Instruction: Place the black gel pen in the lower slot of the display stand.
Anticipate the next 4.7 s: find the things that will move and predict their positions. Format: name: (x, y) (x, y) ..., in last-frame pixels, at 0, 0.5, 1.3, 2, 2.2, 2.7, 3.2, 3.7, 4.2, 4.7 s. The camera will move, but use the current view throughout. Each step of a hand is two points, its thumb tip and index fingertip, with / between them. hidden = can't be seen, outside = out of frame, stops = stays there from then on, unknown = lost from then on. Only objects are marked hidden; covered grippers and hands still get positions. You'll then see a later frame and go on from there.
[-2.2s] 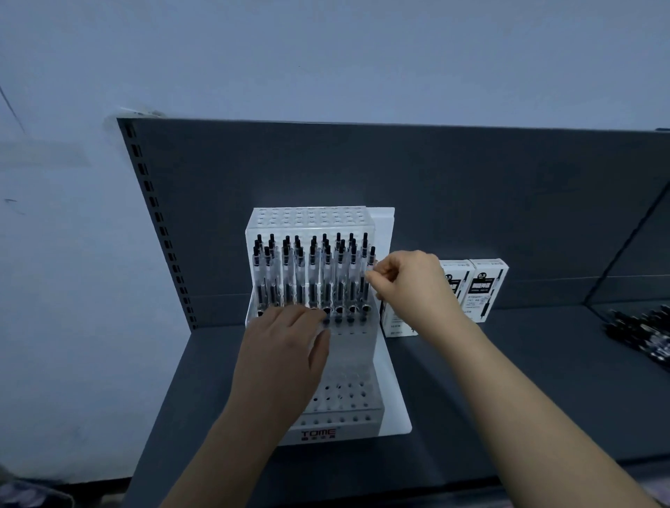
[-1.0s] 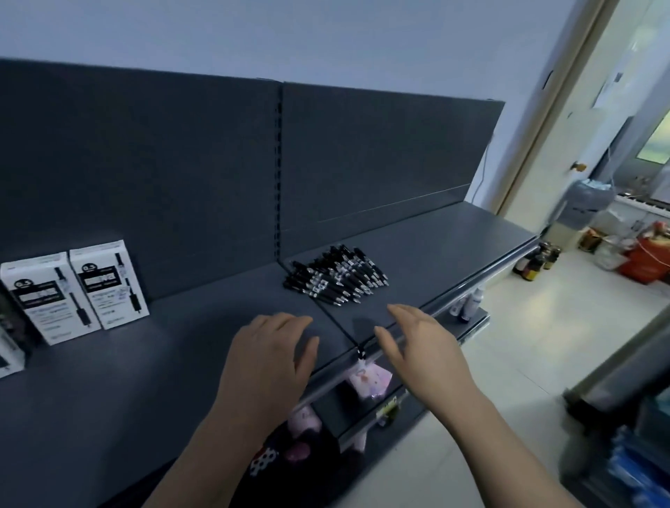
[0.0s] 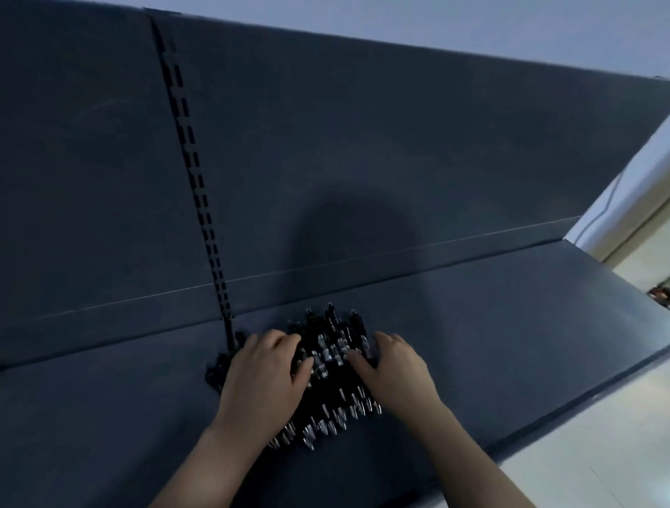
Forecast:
bunch of black gel pens: hidden hidden (329, 363) (324, 357) (320, 352) (300, 357) outside hidden hidden hidden
bunch of black gel pens: hidden hidden (369, 330) (370, 330) (369, 326) (377, 317) (141, 453) hidden hidden hidden
left hand: (312, 354)/(301, 334) (327, 352)/(276, 329) (340, 342)/(304, 339) (330, 341)/(316, 357) (325, 334)/(322, 356) (307, 336)/(311, 355) outside unknown
right hand: (349, 348)/(372, 357) (341, 338)/(360, 337) (351, 334)/(364, 340) (352, 330)/(370, 339) (355, 326)/(369, 338) (354, 308)/(364, 329) (69, 487)/(80, 506) unknown

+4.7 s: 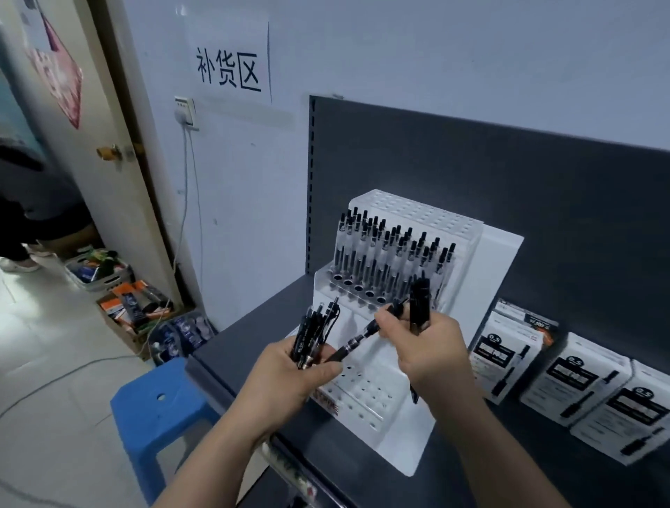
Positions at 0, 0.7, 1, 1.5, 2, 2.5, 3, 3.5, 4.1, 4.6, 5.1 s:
bunch of black gel pens: (309, 344) (273, 320) (273, 323) (271, 322) (288, 321) (260, 311) (253, 306) (251, 304) (268, 316) (266, 311) (256, 313)
bunch of black gel pens: (419, 319) (326, 263) (317, 283) (341, 292) (334, 314) hidden hidden hidden hidden hidden hidden
black gel pen: (366, 333) (304, 291) (304, 309) (305, 302) stops
black gel pen: hidden hidden hidden hidden hidden (365, 327) (330, 298) (324, 310) (321, 310) stops
black gel pen: hidden hidden hidden hidden hidden (294, 283) (285, 276) (283, 277) (299, 296) (329, 300) (317, 313)
left hand: (342, 364)/(330, 358) (293, 336)/(290, 329) (290, 338)/(287, 334) (289, 338)/(286, 332) (312, 342)/(312, 334) (279, 318)/(283, 316) (273, 312)/(276, 309) (271, 312)/(274, 307) (285, 329)/(290, 324) (277, 308)/(290, 315) (272, 312)/(285, 311)
right hand: (378, 309)/(390, 334) (323, 271)/(325, 287) (319, 289)/(325, 305) (321, 289)/(324, 311) (335, 286)/(310, 298) (372, 293)/(353, 300) (333, 288)/(332, 306) (323, 296)/(329, 317) (334, 283)/(329, 289) (353, 292)/(354, 293) (333, 302)/(335, 319)

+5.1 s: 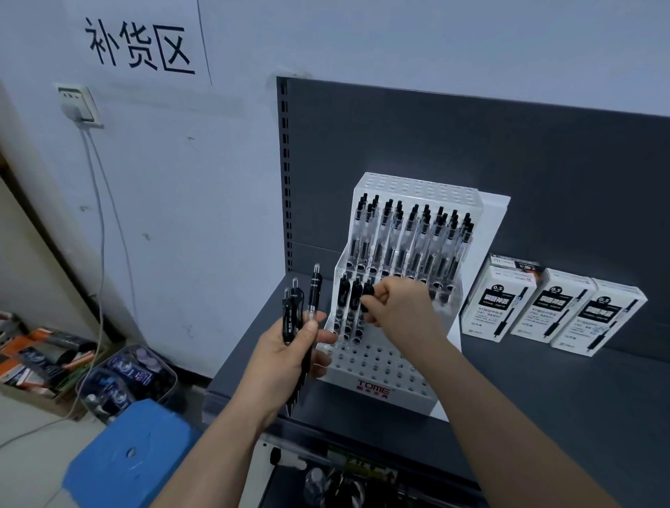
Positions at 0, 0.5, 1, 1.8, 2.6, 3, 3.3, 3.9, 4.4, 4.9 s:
bunch of black gel pens: (295, 327) (329, 336) (300, 327) (339, 344) hidden hidden hidden hidden hidden hidden
black gel pen: (312, 304) (366, 316) (385, 304) (378, 308) stops
black gel pen: hidden hidden hidden (375, 327) (389, 315) stops
black gel pen: hidden hidden hidden hidden (333, 328) (365, 334) (424, 304) (402, 316) stops
left hand: (314, 320)/(325, 316) (349, 333)/(363, 334) (314, 323)/(321, 338) (360, 338)/(374, 341) (334, 330)/(348, 325) (365, 340)/(373, 332) (354, 333)/(355, 322) (342, 337)/(343, 328) (374, 330)/(374, 328) (554, 379)/(540, 370)
right hand: (363, 293)/(377, 309) (378, 301)/(379, 300) (395, 285)/(400, 288) (380, 309)/(381, 310) (386, 298)/(397, 310) (373, 322)/(373, 318) (440, 288)/(438, 285) (403, 298)/(408, 307) (418, 311)/(423, 313) (600, 393)/(609, 364)

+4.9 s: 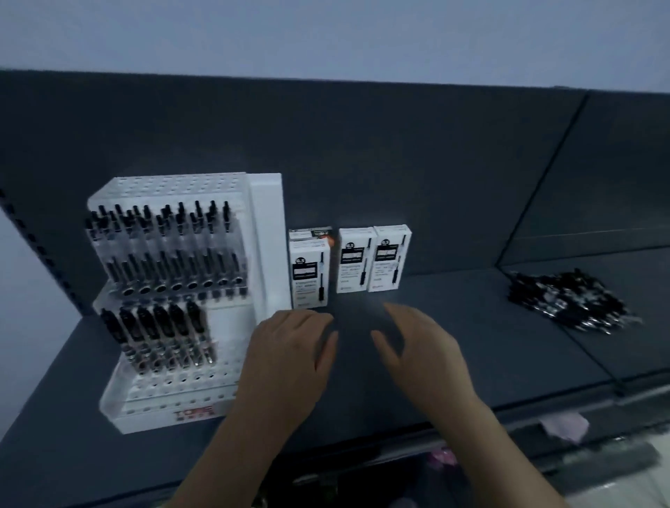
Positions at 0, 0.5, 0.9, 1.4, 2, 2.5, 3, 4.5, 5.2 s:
bunch of black gel pens: hidden hidden hidden hidden hidden (573, 289) (579, 287) (584, 313) (597, 309)
bunch of black gel pens: hidden hidden hidden hidden hidden (600, 284) (618, 276) (639, 314) (645, 295)
left hand: (330, 336)/(329, 329) (612, 344)/(590, 333) (635, 304)/(616, 294) (603, 286)/(553, 268) (581, 288)/(532, 285) (581, 284)/(569, 295) (579, 279)/(581, 292) (593, 314)/(583, 326) (609, 300)/(597, 314)
right hand: (374, 329)/(382, 300) (664, 354)/(658, 339) outside (612, 285)/(615, 289) (600, 286)/(596, 269) (598, 285)/(603, 287) (612, 269)/(614, 284) (629, 308)/(633, 327) (633, 275)/(624, 297)

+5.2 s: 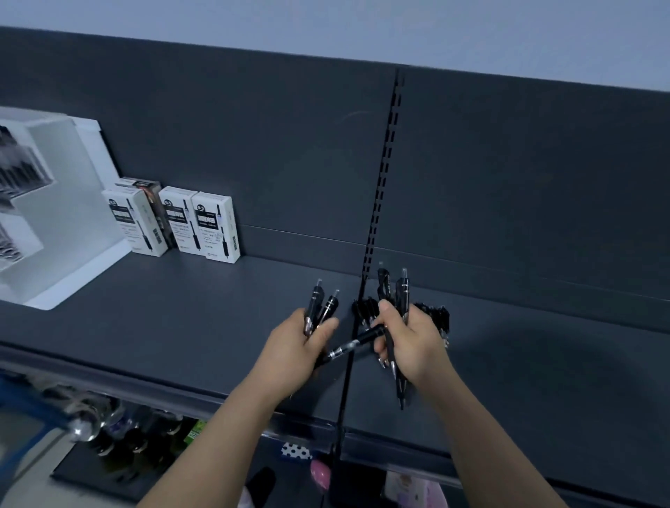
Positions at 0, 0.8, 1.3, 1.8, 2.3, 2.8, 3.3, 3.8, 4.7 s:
bunch of black gel pens: (316, 323) outside outside outside outside outside outside outside outside
bunch of black gel pens: (395, 330) (53, 256) outside hidden hidden hidden hidden hidden hidden
left hand: (334, 317)/(322, 330) (22, 269)/(1, 274) outside outside outside outside outside outside outside
right hand: (383, 300)/(375, 325) (25, 239)/(20, 257) outside outside outside outside outside outside outside

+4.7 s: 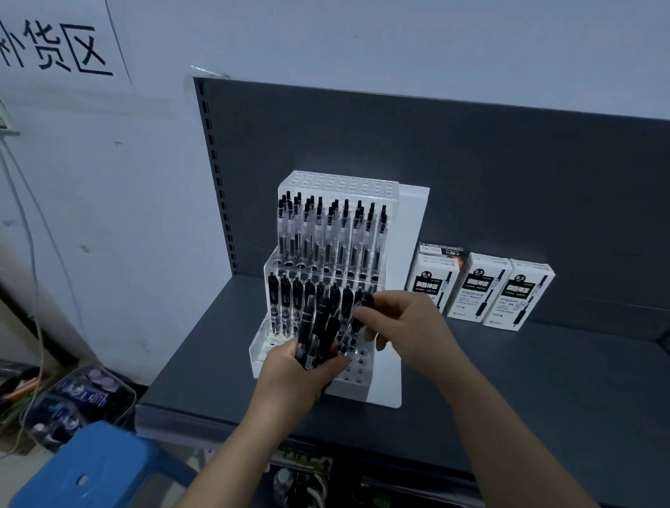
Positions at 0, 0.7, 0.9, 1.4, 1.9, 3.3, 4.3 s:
bunch of black gel pens: (318, 335) (298, 335) (306, 337) (289, 342) (199, 323) (203, 316) (231, 315)
black gel pen: (354, 326) (372, 315) (372, 317) (362, 310) (350, 302) stops
black gel pen: hidden hidden hidden (322, 334) (272, 297) stops
left hand: (343, 353)/(334, 355) (326, 338)/(321, 333) (331, 341)/(330, 342) (310, 337)/(315, 346) (212, 322)/(219, 340) (214, 317)/(224, 322) (230, 332)/(242, 337)
right hand: (357, 310)/(355, 316) (368, 296)/(381, 320) (366, 302)/(385, 325) (328, 313)/(329, 327) (273, 281)/(278, 292) (285, 278)/(297, 297) (273, 300)/(285, 316)

